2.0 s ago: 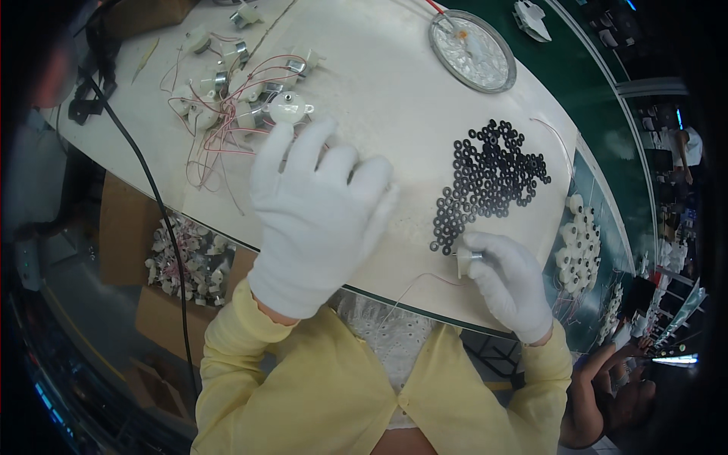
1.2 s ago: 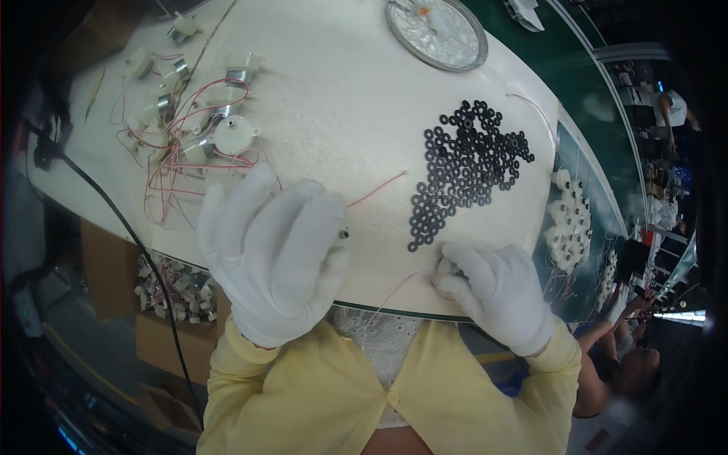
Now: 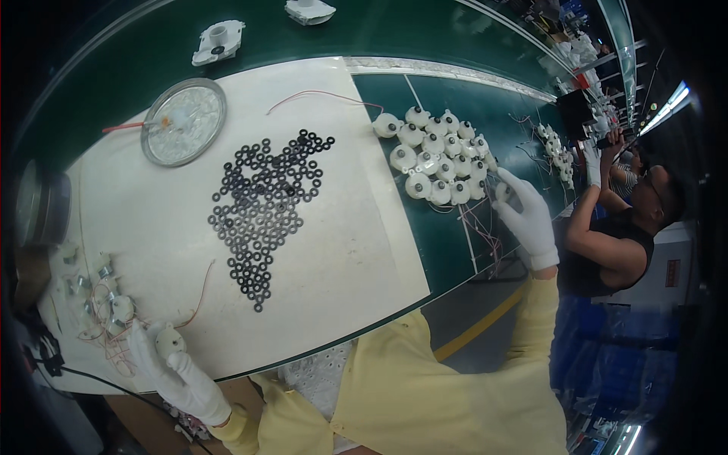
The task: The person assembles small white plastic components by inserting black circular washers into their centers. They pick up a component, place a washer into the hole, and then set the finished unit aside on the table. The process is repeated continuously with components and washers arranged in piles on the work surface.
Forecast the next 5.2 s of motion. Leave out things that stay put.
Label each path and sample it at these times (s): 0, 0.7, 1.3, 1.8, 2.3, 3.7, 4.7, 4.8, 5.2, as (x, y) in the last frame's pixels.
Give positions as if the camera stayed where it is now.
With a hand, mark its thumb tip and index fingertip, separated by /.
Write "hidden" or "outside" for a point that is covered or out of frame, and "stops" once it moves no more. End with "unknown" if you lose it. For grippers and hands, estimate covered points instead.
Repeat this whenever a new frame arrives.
white plastic motor unit with red wires: (502, 191) (490, 159) (486, 162) (483, 156) stops
white plastic motor unit with red wires: (171, 341) (159, 336) (162, 335) (162, 335) (161, 338) (159, 338) (125, 445) outside hidden
right hand: (496, 207)/(500, 170) (492, 166)/(490, 153) (502, 175)/(488, 167) (500, 159)/(492, 150) (486, 161)/(481, 139) (496, 187)/(497, 165) outside outside outside

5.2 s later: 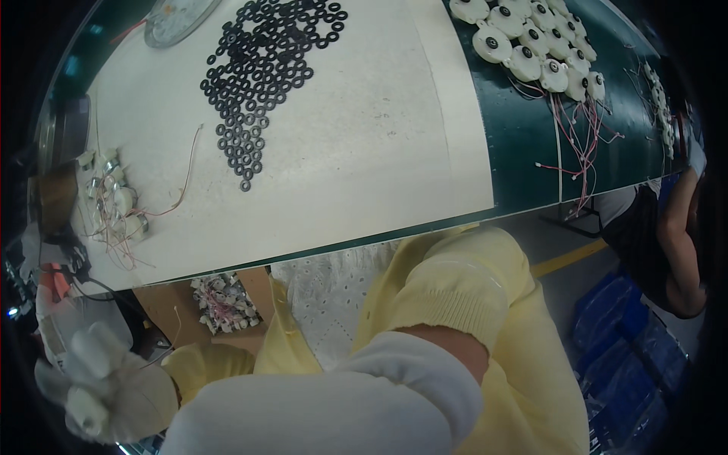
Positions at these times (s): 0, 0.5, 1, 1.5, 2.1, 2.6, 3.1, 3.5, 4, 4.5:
white plastic motor unit with red wires: (86, 409) (197, 231) (212, 201) (235, 201) (239, 190) (236, 206) (232, 203) (269, 248) (582, 134) (586, 118)
black washer: (245, 185) (245, 185) (245, 185) (245, 185) hidden hidden hidden (287, 240) hidden hidden
left hand: (92, 294)/(85, 259) (199, 224)/(191, 200) (204, 216)/(197, 190) (238, 209)/(228, 187) (235, 205)/(233, 178) (229, 227)/(229, 198) (231, 216)/(226, 203) (218, 235)/(269, 202) (266, 277)/(287, 239) (191, 257)/(197, 215)
right hand: outside outside outside (399, 257)/(431, 283) (484, 239)/(504, 258) (461, 261)/(483, 270) (445, 242)/(457, 266) (255, 292)/(213, 194) (559, 137)/(579, 100) (588, 139)/(598, 125)

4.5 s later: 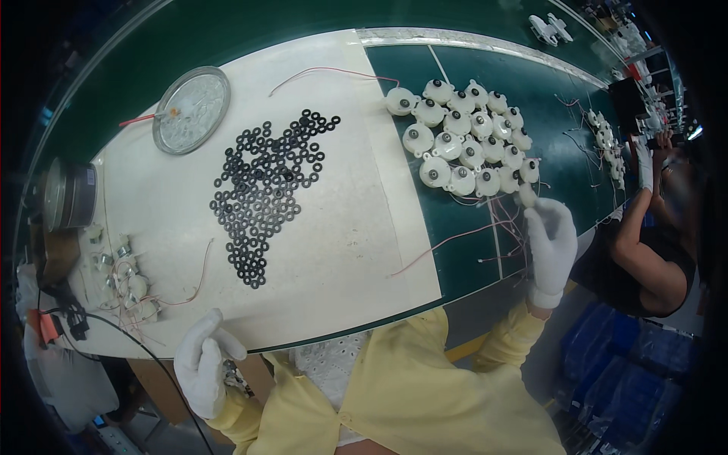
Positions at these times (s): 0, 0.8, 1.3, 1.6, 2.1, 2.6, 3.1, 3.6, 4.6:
white plastic motor unit with red wires: hidden hidden (191, 339) (199, 322) (211, 297) (222, 277) (223, 287) (224, 297) (466, 283)
left hand: (208, 343)/(210, 308) (126, 237)/(123, 238) (197, 342)/(181, 296) (230, 315)/(212, 284) (223, 295)/(212, 274) (214, 278)/(209, 257) (220, 274)/(226, 244) (211, 297)/(216, 279) (350, 351)/(363, 309)
right hand: (529, 214)/(539, 198) (372, 339)/(346, 320) (362, 341)/(342, 322) (356, 344)/(336, 325) (352, 346)/(337, 327) (350, 347)/(333, 327) (349, 346)/(331, 327) (348, 344)/(334, 328) (432, 297)/(455, 235)

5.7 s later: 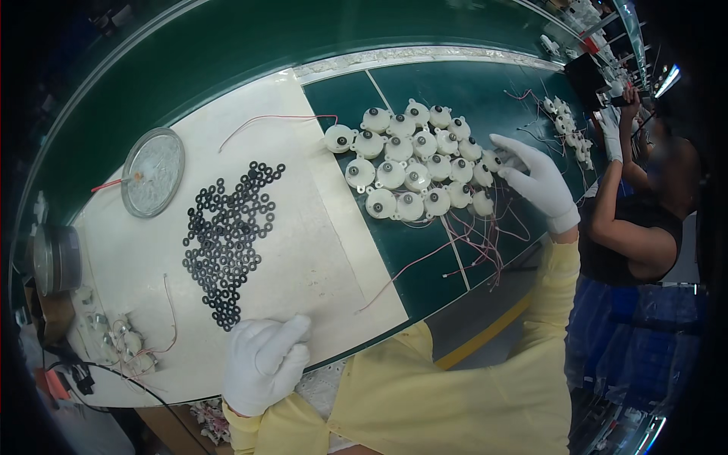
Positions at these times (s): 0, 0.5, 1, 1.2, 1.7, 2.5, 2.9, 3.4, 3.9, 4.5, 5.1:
white plastic motor unit with red wires: hidden hidden hidden hidden hidden hidden (72, 342) hidden hidden hidden (211, 336)
left hand: (301, 346)/(304, 319) (298, 346)/(304, 319) (293, 345)/(305, 318) (298, 346)/(305, 318) (302, 346)/(304, 318) (307, 349)/(307, 322) (150, 346)/(134, 331) (80, 297)/(78, 286) (145, 305)/(134, 286) outside (217, 333)/(209, 320)
right hand: (507, 175)/(492, 139) (501, 161)/(492, 150) (498, 160)/(494, 153) (518, 170)/(512, 147) (477, 218)/(496, 168) (488, 214)/(498, 170) (522, 213)/(528, 184) (363, 363)/(333, 342) (348, 366)/(321, 345) (346, 379)/(320, 355) (353, 388)/(317, 367)

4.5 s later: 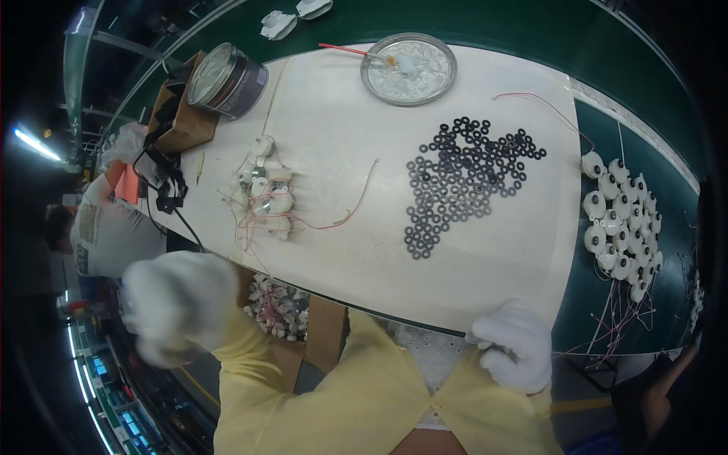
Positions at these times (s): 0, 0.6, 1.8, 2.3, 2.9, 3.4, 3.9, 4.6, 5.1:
white plastic motor unit with red wires: hidden (387, 245) (378, 251) (368, 256) (526, 346) (674, 299) (660, 241) stops
black washer: hidden hidden (391, 249) (380, 250) (534, 346) hidden hidden hidden hidden
left hand: (186, 344)/(176, 320) (384, 245)/(389, 228) (374, 254)/(383, 233) (357, 254)/(352, 238) (443, 355)/(474, 329) (430, 371)/(468, 361) (430, 370)/(465, 361) (436, 361)/(465, 362) (435, 364)/(464, 362)
right hand: (471, 360)/(472, 326) (467, 372)/(462, 335) (462, 372)/(458, 338) (464, 368)/(458, 332) (489, 354)/(530, 304) (664, 304)/(674, 281) (668, 255)/(664, 214) (663, 273)/(673, 247) (646, 288)/(649, 273)

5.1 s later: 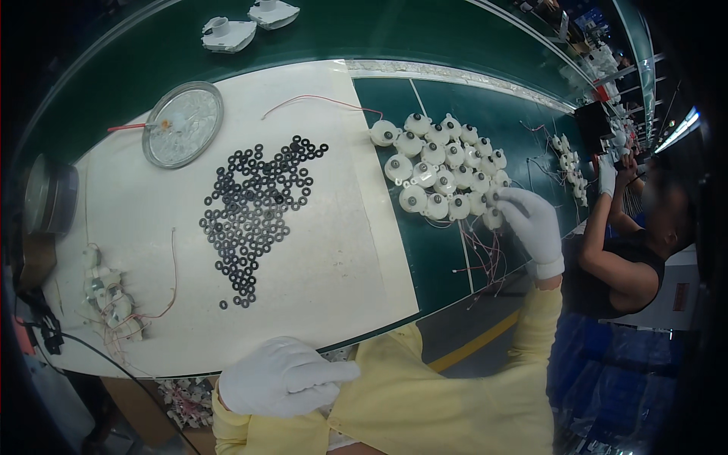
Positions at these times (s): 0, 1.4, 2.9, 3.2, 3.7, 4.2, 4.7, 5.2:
white plastic motor unit with red wires: hidden (100, 245) hidden hidden (191, 310) (210, 312) (215, 335) (217, 334)
left hand: (325, 384)/(349, 369) (106, 246)/(99, 224) (200, 322)/(198, 295) (202, 317)/(197, 300) (205, 305)/(197, 290) (216, 321)/(202, 297) (226, 335)/(208, 317) (230, 334)/(208, 318)
right hand: (502, 203)/(499, 190) (370, 350)/(348, 324) (372, 348)/(348, 337) (372, 351)/(346, 339) (367, 353)/(341, 340) (369, 357)/(342, 342) stops

